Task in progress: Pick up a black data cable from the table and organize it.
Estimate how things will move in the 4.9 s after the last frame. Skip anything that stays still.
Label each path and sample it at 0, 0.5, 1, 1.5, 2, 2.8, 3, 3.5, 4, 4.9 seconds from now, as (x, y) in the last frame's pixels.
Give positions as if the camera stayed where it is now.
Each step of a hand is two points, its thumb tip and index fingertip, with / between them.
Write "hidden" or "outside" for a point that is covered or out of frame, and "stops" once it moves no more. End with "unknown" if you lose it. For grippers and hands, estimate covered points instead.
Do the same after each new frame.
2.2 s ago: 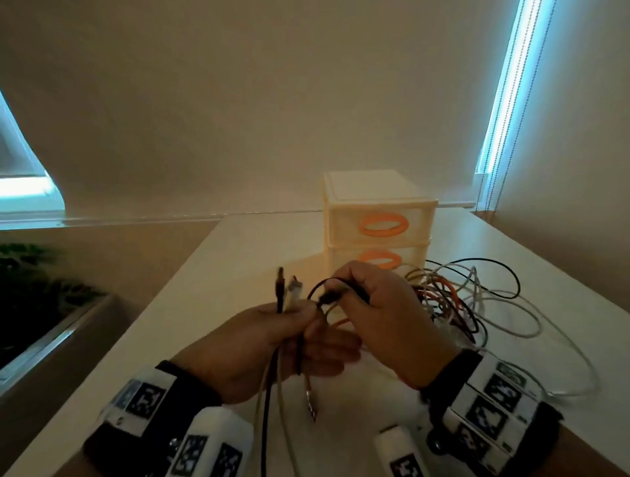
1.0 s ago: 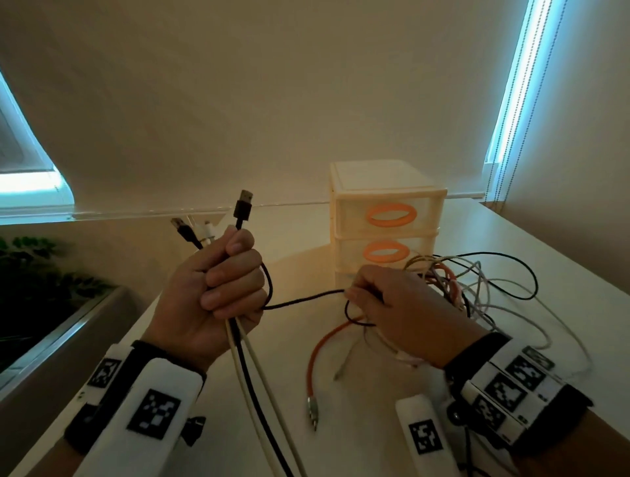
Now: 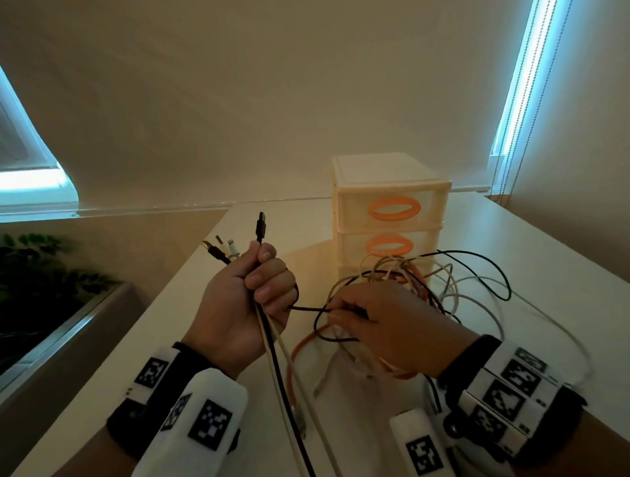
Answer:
black data cable: (307, 309) (300, 290) (294, 294) (355, 361) (342, 351) (343, 347) (336, 340) (303, 257) (300, 247) (332, 271)
bunch of black and white cables: (264, 320) (230, 306) (212, 312) (329, 294) (327, 290) (305, 279) (292, 277) (228, 315) (229, 316) (259, 336)
tangle of colored cables: (408, 290) (413, 289) (406, 305) (415, 314) (413, 314) (417, 317) (396, 317) (411, 285) (419, 287) (407, 352)
left hand: (263, 244)/(264, 259) (227, 227)/(225, 239) (203, 217)/(206, 231) (349, 291)/(354, 323) (347, 296)/(332, 315) (338, 279)/(340, 296) (329, 279)/(333, 295) (249, 249)/(251, 261) (248, 242)/(249, 253) (288, 264)/(293, 275)
right hand: (329, 313)/(333, 327) (358, 311)/(360, 313) (388, 345)/(370, 280) (397, 360)/(381, 278) (414, 337)/(413, 304) (396, 319)/(386, 273) (382, 328)/(376, 293) (476, 267)/(493, 275) (470, 267)/(480, 286) (392, 357)/(383, 345)

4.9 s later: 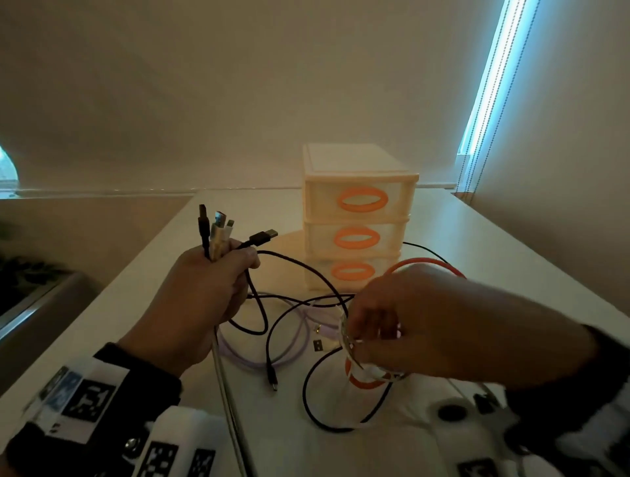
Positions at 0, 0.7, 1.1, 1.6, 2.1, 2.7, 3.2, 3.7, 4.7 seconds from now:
black data cable: (295, 262) (290, 275) (305, 253) (296, 269) (285, 288) (299, 240) (335, 256) (353, 347) (346, 371)
bunch of black and white cables: (216, 329) (207, 324) (195, 265) (186, 266) (174, 268) (312, 297) (335, 309) (291, 288) (233, 309)
tangle of colored cables: (364, 344) (368, 319) (435, 277) (465, 284) (432, 297) (396, 346) (407, 334) (403, 282) (435, 299)
left hand: (250, 254)/(254, 265) (236, 260)/(237, 258) (226, 258)/(225, 267) unknown
right hand: (351, 349)/(343, 337) (361, 335)/(359, 310) (457, 247)/(469, 221) (491, 229)/(489, 229) (447, 250)/(435, 247) (405, 318)/(397, 317) (412, 283)/(409, 285) (442, 258)/(413, 238) (353, 256)/(343, 217)

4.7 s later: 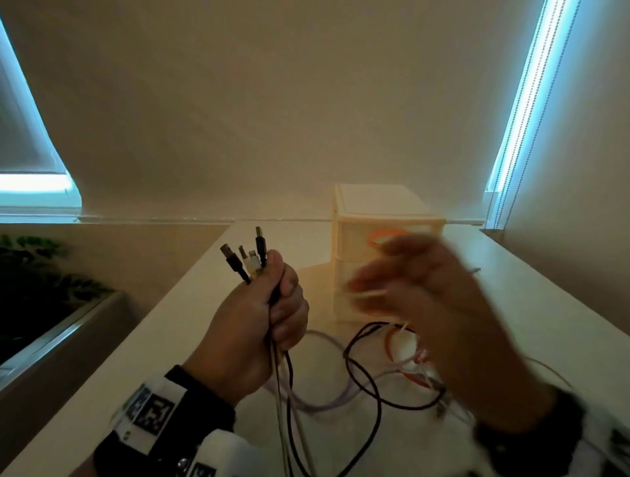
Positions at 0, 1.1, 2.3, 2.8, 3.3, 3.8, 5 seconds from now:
black data cable: (377, 408) (356, 338) (346, 348) (351, 354) (322, 331) (330, 363) (356, 384)
bunch of black and white cables: (273, 339) (297, 374) (289, 394) (283, 398) (294, 368) (288, 391) (326, 416)
left hand: (278, 251)/(287, 292) (329, 300)/(307, 345) (318, 289)/(309, 331) (313, 288)/(299, 330) (296, 279)/(310, 316) (302, 289)/(305, 319) (361, 345)/(357, 387)
right hand: (385, 296)/(376, 261) (360, 306)/(386, 328) (368, 320)/(393, 338) (390, 319)/(396, 336) (348, 334)/(336, 340) (375, 347)/(383, 363) (397, 286)/(402, 300)

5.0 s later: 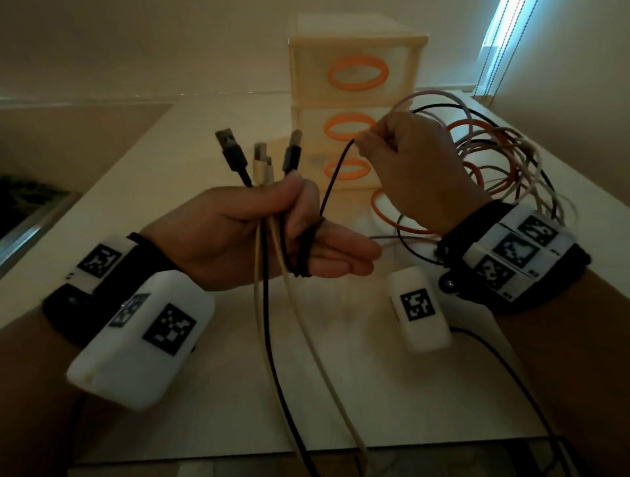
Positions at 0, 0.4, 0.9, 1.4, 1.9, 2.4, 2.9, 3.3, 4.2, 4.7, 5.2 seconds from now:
black data cable: (309, 234) (270, 190) (274, 207) (286, 241) (331, 212) (291, 170) (295, 191) (295, 186) (289, 182) (292, 171) (262, 230)
bunch of black and white cables: (268, 256) (247, 226) (229, 228) (224, 255) (227, 271) (167, 228) (174, 238) (174, 239) (170, 239) (178, 231) (210, 235)
tangle of colored cables: (482, 172) (482, 172) (482, 172) (397, 212) (396, 204) (418, 177) (400, 198) (395, 193) (396, 185) (411, 174) (428, 145)
left hand: (308, 182)/(301, 223) (242, 129)/(252, 169) (228, 125)/(227, 151) (277, 165)/(284, 209) (302, 226)/(279, 241) (235, 172)/(223, 189) (240, 181)/(227, 197) (238, 183)/(226, 200) (227, 193)/(213, 206) (234, 175)/(229, 190) (243, 138)/(262, 164)
right hand: (360, 130)/(366, 150) (303, 228)/(299, 227) (338, 166)/(320, 143) (372, 225)/(360, 203) (393, 158)/(393, 155) (448, 125)/(447, 122) (430, 193)/(412, 168) (426, 177)/(426, 163) (422, 153)/(428, 156) (447, 177)/(428, 115) (288, 185)/(271, 141)

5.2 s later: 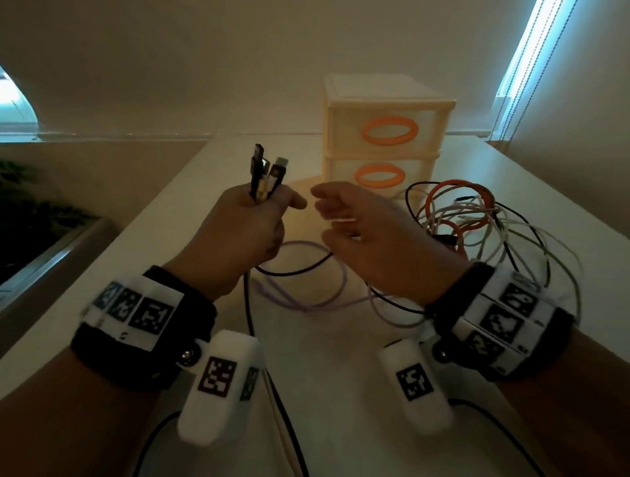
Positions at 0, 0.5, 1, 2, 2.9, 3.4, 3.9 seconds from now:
black data cable: (295, 272) (282, 232) (325, 287) (296, 247) (296, 311) (294, 205) (317, 240)
bunch of black and white cables: (247, 275) (242, 247) (293, 282) (249, 254) (262, 262) (271, 254) (288, 269)
left hand: (284, 188)/(299, 210) (237, 155)/(257, 166) (336, 235)/(320, 267) (248, 167)/(245, 193) (250, 161)/(256, 194) (253, 155)/(264, 189) (323, 209)/(306, 247)
right hand: (324, 231)/(310, 191) (337, 250)/(339, 271) (369, 189)/(369, 198) (341, 255)/(326, 251) (333, 259)/(318, 221) (288, 311)/(282, 295) (349, 206)/(352, 207)

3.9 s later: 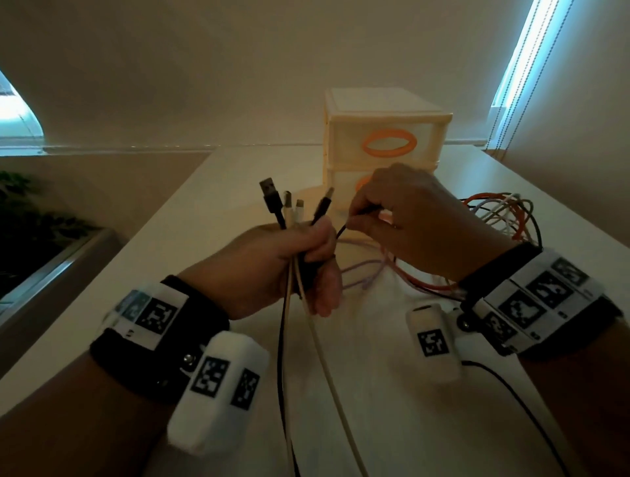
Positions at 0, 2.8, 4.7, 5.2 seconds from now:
black data cable: (320, 251) (342, 301) hidden hidden
left hand: (326, 221)/(310, 258) (302, 191)/(357, 195) unknown
right hand: (351, 218)/(354, 219) (347, 226)/(333, 231) unknown

